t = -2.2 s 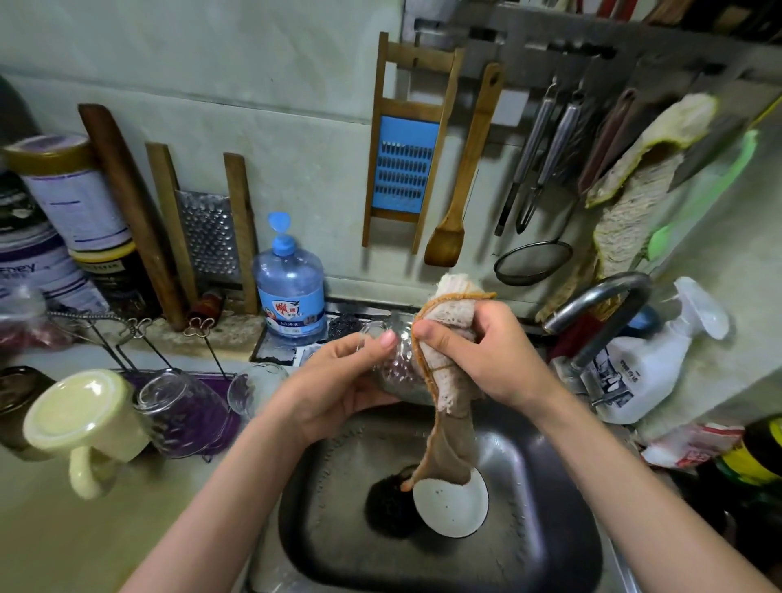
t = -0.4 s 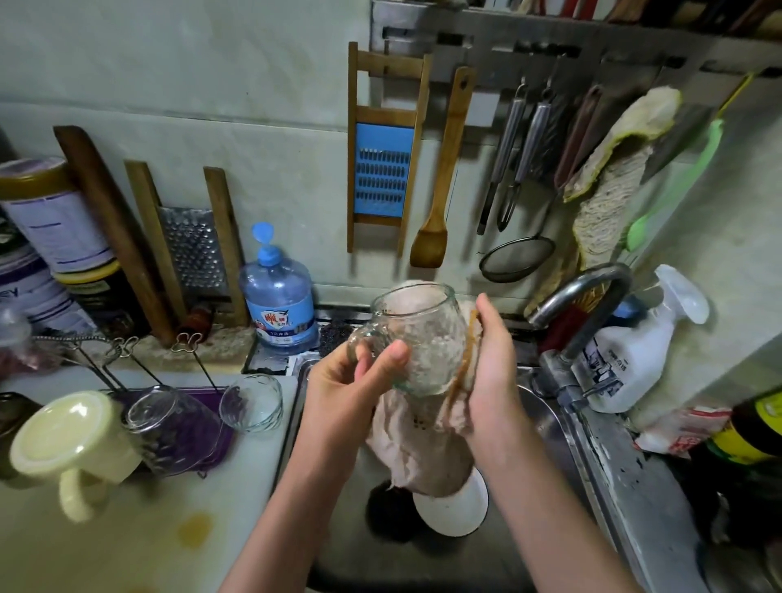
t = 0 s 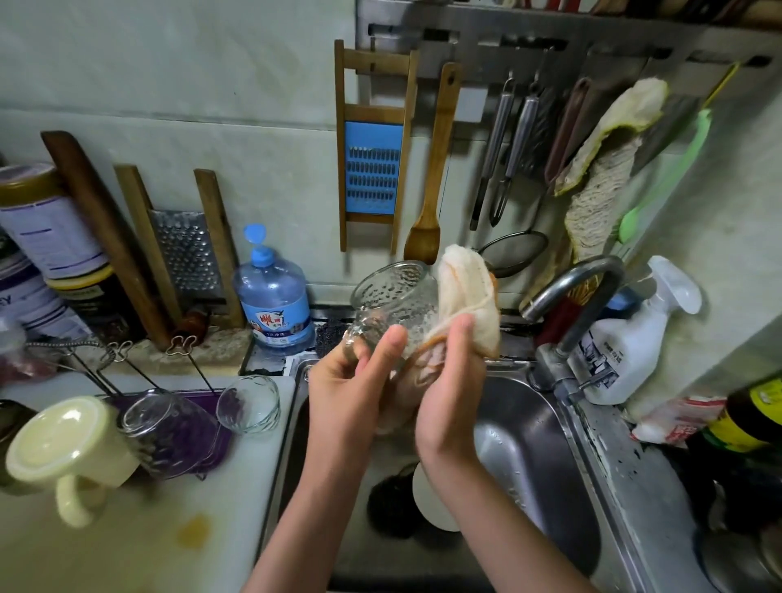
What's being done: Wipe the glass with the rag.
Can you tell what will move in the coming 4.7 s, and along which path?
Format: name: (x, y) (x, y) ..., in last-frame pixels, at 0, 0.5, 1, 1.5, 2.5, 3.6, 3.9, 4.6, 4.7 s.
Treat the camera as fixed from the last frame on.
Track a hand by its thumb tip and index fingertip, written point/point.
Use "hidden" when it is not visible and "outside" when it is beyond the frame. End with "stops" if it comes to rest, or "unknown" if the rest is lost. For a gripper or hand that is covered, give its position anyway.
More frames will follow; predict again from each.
clear glass mug with handle: (398, 308) (410, 312) (400, 335) (408, 346) (398, 342) (424, 359) (437, 354) (418, 360) (429, 371)
beige rag with orange trim: (455, 320) (434, 398) (427, 419) (434, 339) (458, 368) (477, 362) (413, 447) (439, 418) (466, 411)
left hand: (405, 342)/(370, 376) (414, 335)/(367, 367) (387, 345)/(352, 378) (414, 362)/(362, 394) (375, 352)/(399, 343) (401, 378)/(350, 394) (405, 330)/(380, 336) (471, 366)/(431, 336) (465, 386)/(426, 343)
right hand: (455, 308)/(423, 291) (483, 314)/(403, 321) (476, 321)/(407, 331) (454, 274)/(409, 304) (467, 360)/(432, 307) (478, 300)/(423, 296) (484, 307)/(418, 319) (488, 307)/(468, 334) (508, 292)/(478, 320)

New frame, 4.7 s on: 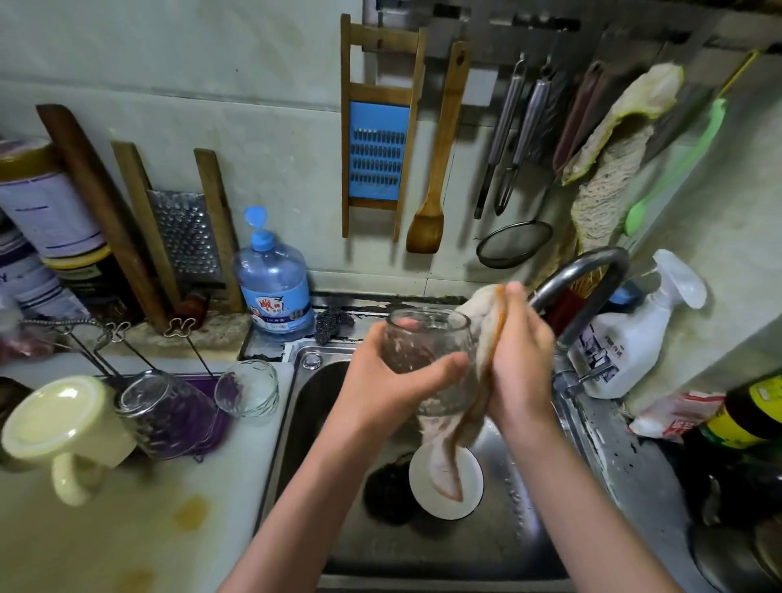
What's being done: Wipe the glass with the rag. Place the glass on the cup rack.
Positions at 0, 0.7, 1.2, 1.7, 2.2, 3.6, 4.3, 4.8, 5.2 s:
clear glass mug with handle: (430, 357) (428, 355) (447, 391) (380, 357) (387, 356) (295, 351) (154, 365) (38, 469) outside
beige rag with orange trim: (467, 397) (457, 360) (497, 334) (408, 353) (402, 374) (389, 381) (310, 421) (237, 456) (205, 583)
left hand: (467, 372)/(427, 329) (459, 347)/(444, 323) (461, 423)/(454, 347) (435, 386)/(406, 318) (405, 420)/(396, 322) (337, 381)/(297, 308) (165, 366)/(149, 330) outside/(64, 422) outside/(32, 543)
right hand: (512, 279)/(481, 306) (485, 284)/(428, 280) (515, 271)/(486, 281) (396, 359)/(399, 349) (389, 384)/(385, 380) (360, 298)/(340, 308) (220, 375)/(209, 350) (214, 416)/(184, 407) (113, 539)/(99, 530)

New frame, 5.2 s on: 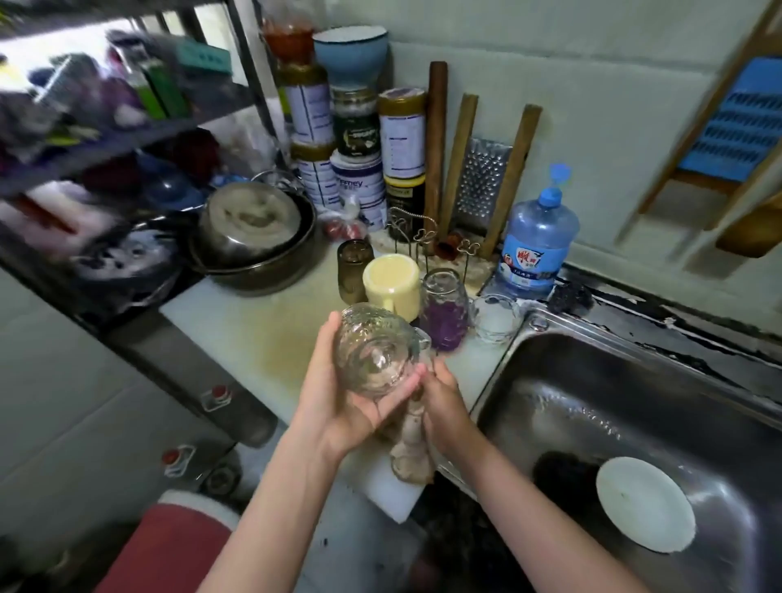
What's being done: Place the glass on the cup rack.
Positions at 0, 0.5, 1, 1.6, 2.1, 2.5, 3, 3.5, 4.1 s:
clear glass mug with handle: (375, 352) (395, 309) (410, 242) (499, 216) (471, 241) (466, 253) stops
beige rag with orange trim: (411, 440) (425, 429) stops
left hand: (351, 306)/(402, 332) (373, 274)/(430, 299) (378, 203)/(427, 251) (421, 212)/(425, 206) (429, 220)/(415, 225) (429, 218)/(411, 227) (427, 220)/(411, 225) (429, 220)/(413, 224) (428, 222)/(418, 223)
right hand: (406, 365)/(398, 356) (429, 304)/(423, 298) (427, 225)/(443, 262) (525, 205)/(520, 241) (478, 224)/(484, 245) (477, 233)/(485, 256) (480, 240)/(490, 269) (494, 244)/(499, 263) (467, 334)/(494, 289)

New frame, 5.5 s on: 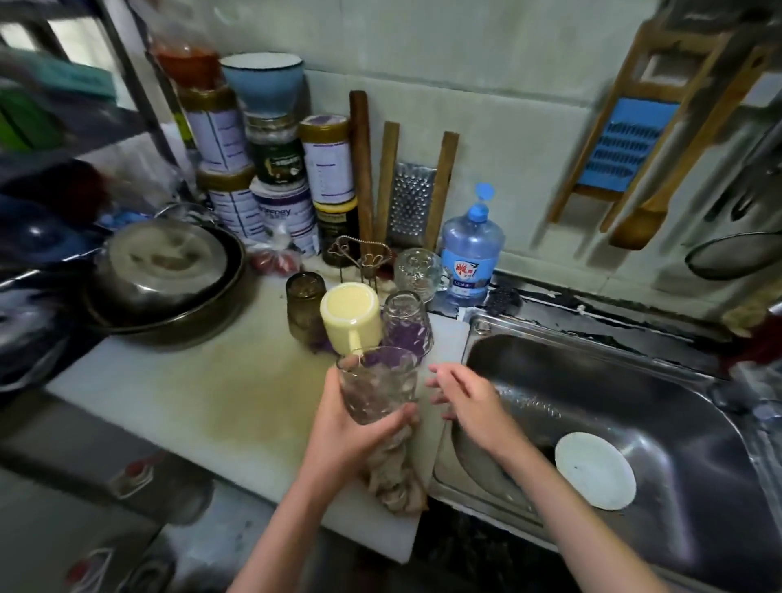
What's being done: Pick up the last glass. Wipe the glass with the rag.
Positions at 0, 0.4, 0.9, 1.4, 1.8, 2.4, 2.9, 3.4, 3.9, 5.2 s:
beige rag with orange trim: (395, 471) (396, 472) (435, 430) (551, 338) (652, 368) (667, 326) (615, 284) (627, 343) (643, 284) (609, 277)
clear dimpled glass tumbler: (379, 385) (323, 392) (372, 339) (544, 283) (705, 329) (703, 305) (633, 246) (677, 257) (643, 247) hidden
left hand: (421, 416)/(373, 363) (354, 415)/(321, 372) (389, 346)/(388, 321) (557, 269)/(575, 298) (740, 297)/(699, 307) (761, 274)/(673, 279) (699, 221)/(661, 252) (687, 196)/(642, 224) (710, 235)/(687, 257) (654, 198)/(654, 242)
right hand: (432, 373)/(424, 373) (381, 426)/(389, 412) (448, 375)/(455, 382) (597, 329)/(571, 298) (754, 278)/(686, 275) outside/(753, 233) (697, 267)/(709, 223) (741, 200)/(655, 206) (713, 234)/(747, 184) (659, 280)/(656, 233)

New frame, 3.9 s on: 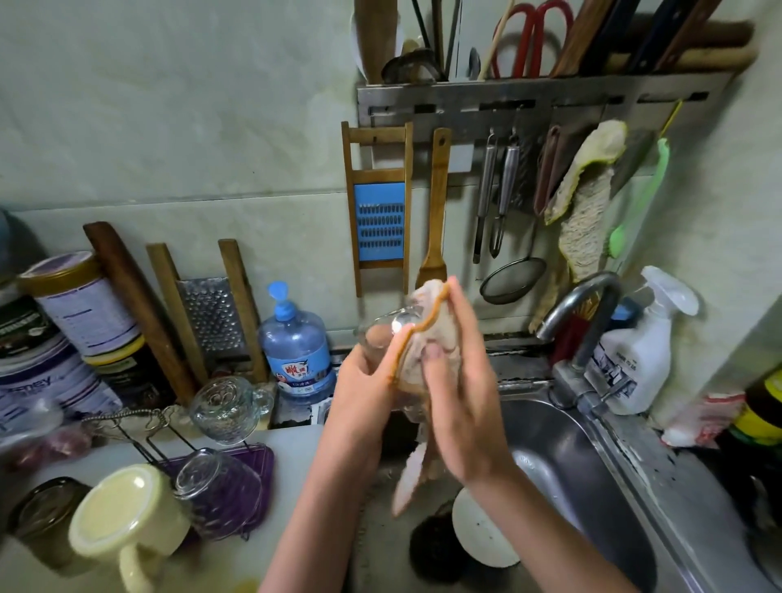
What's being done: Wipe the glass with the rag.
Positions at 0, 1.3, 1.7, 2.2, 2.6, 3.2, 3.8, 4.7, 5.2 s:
beige rag with orange trim: (428, 361) (399, 370) (455, 450) (453, 368) (446, 438) (480, 424) (471, 435) (441, 428) (468, 442)
clear dimpled glass tumbler: (389, 348) hidden (427, 375) (420, 365) (419, 377) (434, 376) (427, 372) (393, 342) (436, 365)
left hand: (428, 331)/(436, 340) (367, 308)/(409, 328) (402, 313)/(426, 321) (380, 297)/(430, 315) (372, 325)/(400, 347) (458, 338)/(460, 335) (421, 329)/(456, 340) (411, 308)/(423, 340) (399, 312)/(402, 342)
right hand: (423, 335)/(436, 275) (395, 398)/(382, 342) (462, 296)/(417, 315) (459, 296)/(423, 289) (488, 295)/(442, 296) (487, 273)/(421, 304) (460, 289)/(407, 322) (428, 342)/(410, 309) (492, 292)/(443, 298)

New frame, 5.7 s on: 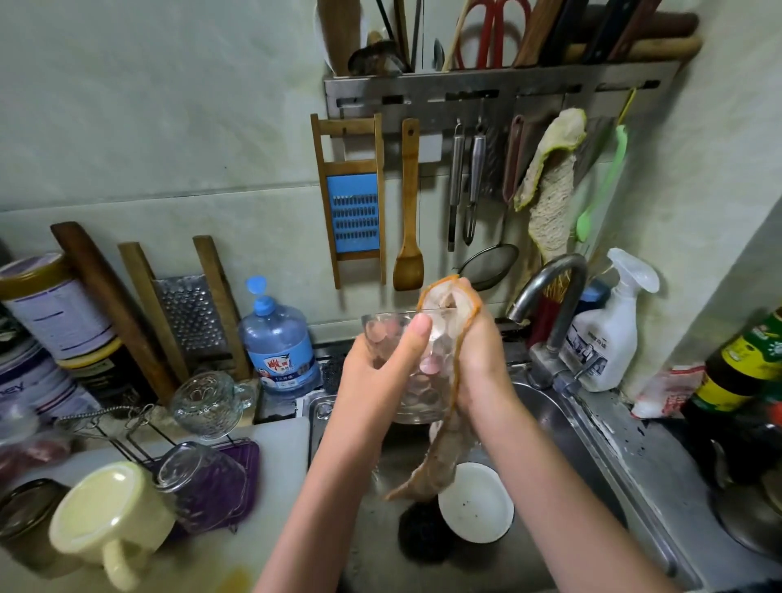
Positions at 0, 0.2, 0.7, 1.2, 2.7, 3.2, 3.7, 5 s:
beige rag with orange trim: (450, 379) (424, 422) (419, 361) (389, 330) (407, 361) (419, 415) (436, 359) (423, 391)
clear dimpled glass tumbler: (412, 364) (397, 348) (389, 348) (352, 314) (373, 321) (387, 340) (396, 344) (387, 367)
left hand: (431, 311)/(425, 338) (399, 300)/(429, 315) (380, 294)/(434, 298) (371, 294)/(418, 292) (391, 294)/(415, 304) (373, 288)/(409, 310) (422, 322)/(422, 313) (433, 401)/(427, 346)
right hand: (452, 274)/(427, 297) (426, 287)/(416, 283) (410, 280)/(397, 237) (382, 350)/(371, 289) (413, 313)/(415, 273) (425, 315)/(396, 301) (450, 283)/(413, 270) (406, 321)/(355, 310)

